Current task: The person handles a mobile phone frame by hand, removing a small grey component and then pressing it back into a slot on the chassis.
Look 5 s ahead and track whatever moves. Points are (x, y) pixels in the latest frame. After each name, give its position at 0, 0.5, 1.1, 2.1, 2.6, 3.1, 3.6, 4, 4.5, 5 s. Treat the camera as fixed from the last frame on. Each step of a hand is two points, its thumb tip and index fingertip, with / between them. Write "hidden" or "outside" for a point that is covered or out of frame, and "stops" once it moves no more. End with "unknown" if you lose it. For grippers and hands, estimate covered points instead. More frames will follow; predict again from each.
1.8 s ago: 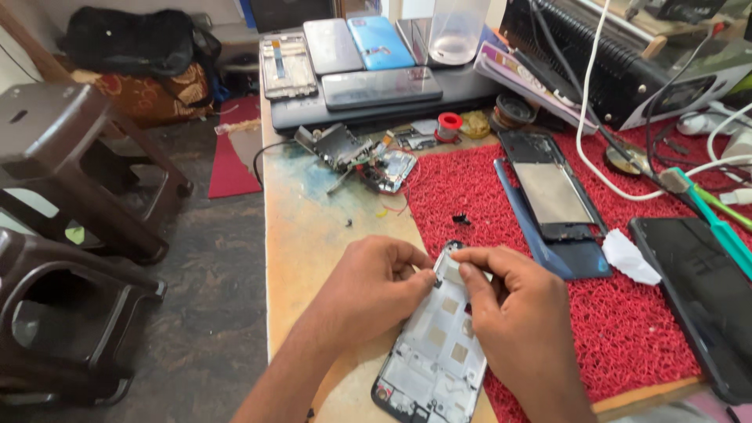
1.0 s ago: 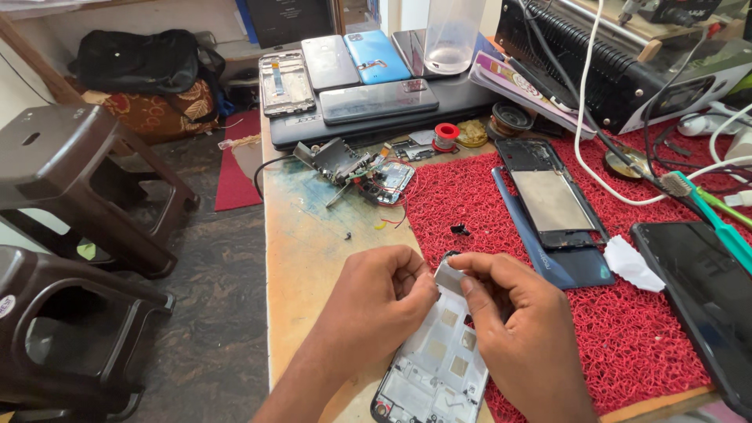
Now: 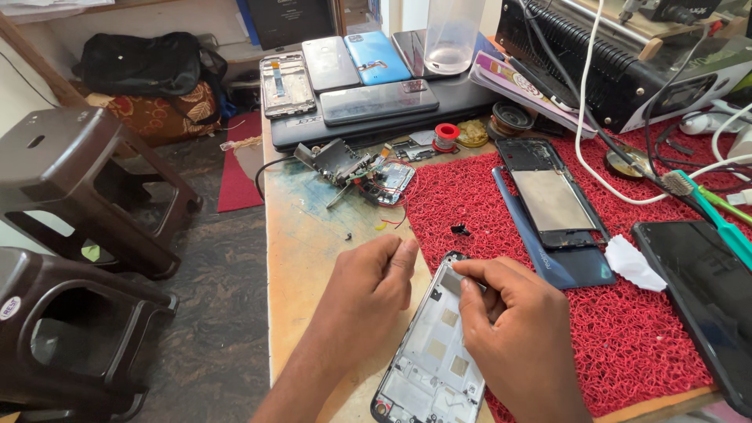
left hand: (415, 244)/(403, 285) (422, 285)/(423, 269) (423, 283)/(424, 276) (429, 291)/(429, 279) (429, 303)/(434, 275) (427, 305)/(435, 273) (433, 300)/(432, 276) (433, 302)/(430, 281) (432, 304)/(429, 289) (428, 305)/(427, 298)
right hand: (465, 286)/(460, 267) (462, 287)/(458, 265) (464, 280)/(458, 267) (461, 282)/(455, 267) (454, 287)/(449, 268) (451, 293)/(445, 274) (461, 284)/(458, 272) (460, 283)/(458, 274) (459, 289)/(455, 274) (457, 292)/(456, 278)

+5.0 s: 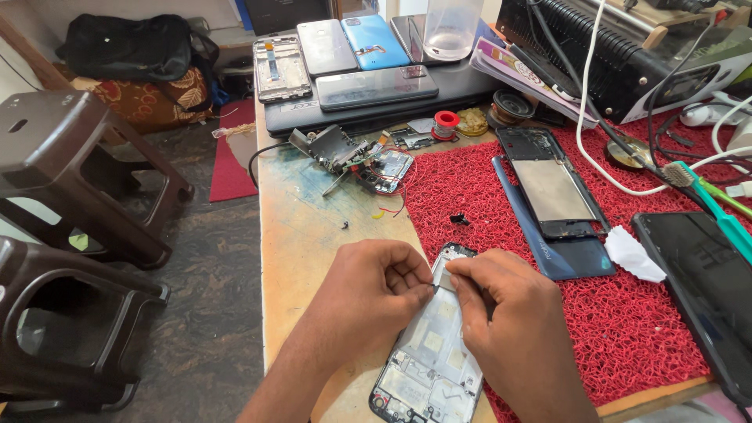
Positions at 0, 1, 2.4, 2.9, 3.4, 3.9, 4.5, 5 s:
small grey metal blade: (445, 277) (445, 278) (461, 266) (466, 260) (466, 258) (469, 259) (469, 266) (464, 268)
left hand: (428, 294)/(426, 288) (424, 294)/(425, 288) (439, 284)/(434, 277) (441, 301)/(444, 283) (422, 304)/(427, 283) (416, 308)/(426, 289) (413, 290)/(406, 280) (388, 284)/(366, 285)
right hand: (457, 282)/(456, 267) (457, 281)/(456, 266) (474, 268)/(473, 253) (479, 268)/(478, 242) (478, 267)/(479, 241) (478, 269)/(481, 235) (475, 275)/(472, 250) (475, 275)/(471, 251)

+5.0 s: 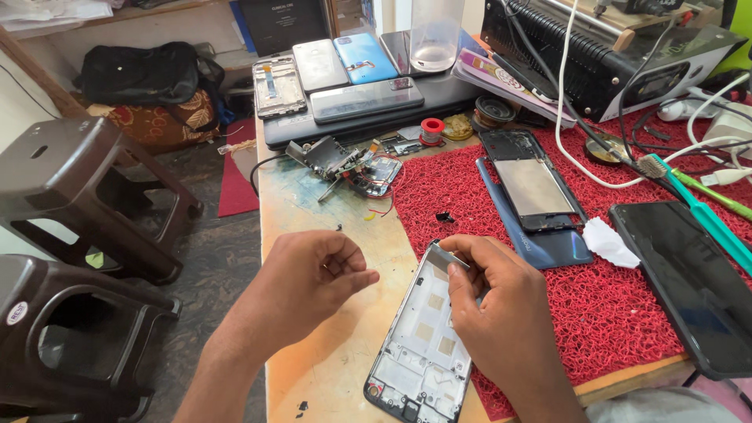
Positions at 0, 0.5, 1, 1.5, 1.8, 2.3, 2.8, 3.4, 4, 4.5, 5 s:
left hand: (373, 279)/(353, 281) (339, 229)/(324, 249) (333, 236)/(320, 260) (337, 260)/(337, 253) (335, 242)/(337, 226) (336, 226)/(336, 214) (334, 230)/(339, 230) (369, 240)/(352, 259) (368, 251)/(351, 257) (366, 254)/(351, 253) (378, 247)/(353, 254)

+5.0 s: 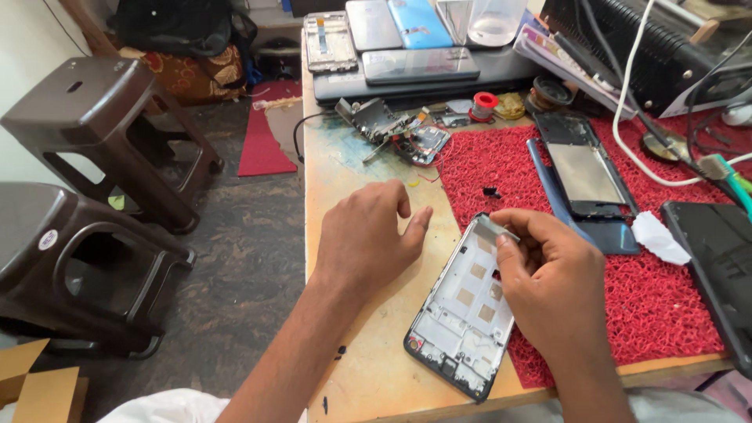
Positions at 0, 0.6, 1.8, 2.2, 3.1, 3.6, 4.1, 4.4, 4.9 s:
small grey metal blade: (492, 231) (478, 238) (473, 240) stops
left hand: (425, 211)/(398, 216) (457, 263)/(445, 243) (497, 337)/(453, 252) (492, 338)/(448, 259) (487, 332)/(446, 262) (486, 328)/(446, 265) (486, 328)/(448, 264) (486, 329)/(448, 263) (484, 320)/(450, 256)
right hand: (501, 239)/(499, 221) (492, 244)/(483, 225) (486, 240)/(482, 226) (487, 237)/(484, 228) (482, 242)/(481, 227) (488, 238)/(488, 223) (488, 239)/(488, 223) (486, 242)/(485, 227) (485, 239)/(477, 223)

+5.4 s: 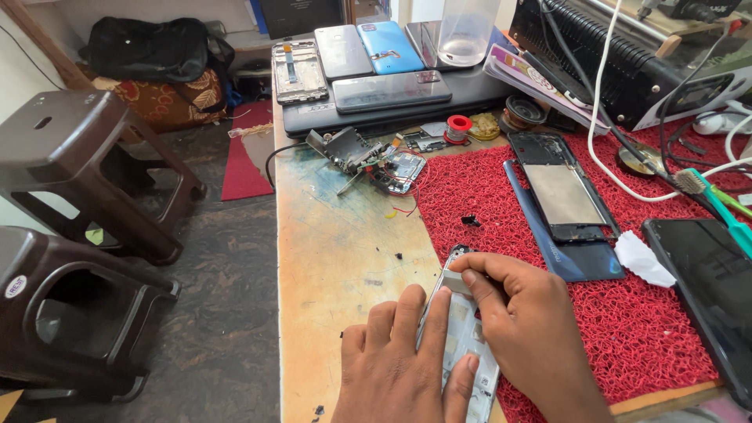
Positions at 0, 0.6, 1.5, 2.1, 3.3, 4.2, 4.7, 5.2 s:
small grey metal blade: (455, 281) (458, 280) (456, 277) (443, 308) (462, 275) (469, 285) (462, 273) (465, 269)
left hand: (470, 367)/(432, 295) (475, 368)/(434, 296) (468, 365)/(425, 294) (431, 335)/(424, 331) (439, 318)/(427, 299) (433, 334)/(432, 319) (433, 299)/(415, 283) (427, 294)/(426, 283)
right hand: (469, 276)/(459, 263) (471, 272)/(461, 261) (470, 274)/(465, 262) (457, 316)/(446, 295) (474, 280)/(468, 256) (477, 282)/(476, 256) (475, 277)/(469, 251) (474, 282)/(476, 255)

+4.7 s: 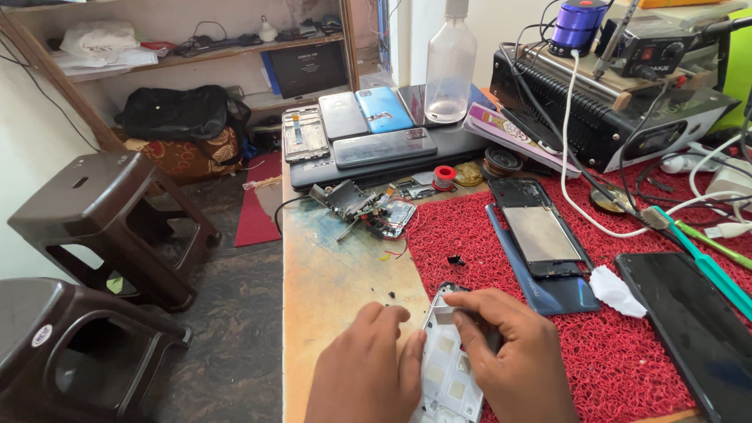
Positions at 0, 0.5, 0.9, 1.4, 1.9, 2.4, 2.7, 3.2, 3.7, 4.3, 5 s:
silver phone frame chassis: (444, 369) (442, 368) (438, 371) (436, 372) (435, 375) stops
small grey metal blade: (445, 315) (448, 311) (436, 322) (430, 324) (425, 326) (429, 331) stops
left hand: (420, 340)/(405, 325) (413, 335)/(414, 325) (416, 339)/(413, 335) (415, 346)/(414, 332) (413, 349)/(415, 333) (415, 344)/(411, 343) (416, 347)/(415, 339) (417, 349)/(413, 345) (416, 348)/(412, 340) (415, 347)/(413, 331) (414, 354)/(409, 329)
right hand: (457, 318)/(451, 295) (457, 323)/(458, 298) (449, 331)/(447, 308) (443, 330)/(437, 306) (437, 329)/(428, 308) (440, 328)/(436, 311) (440, 328)/(437, 307) (435, 332)/(435, 309) (434, 334)/(437, 312) (436, 325)/(434, 305) (436, 329)/(433, 310)

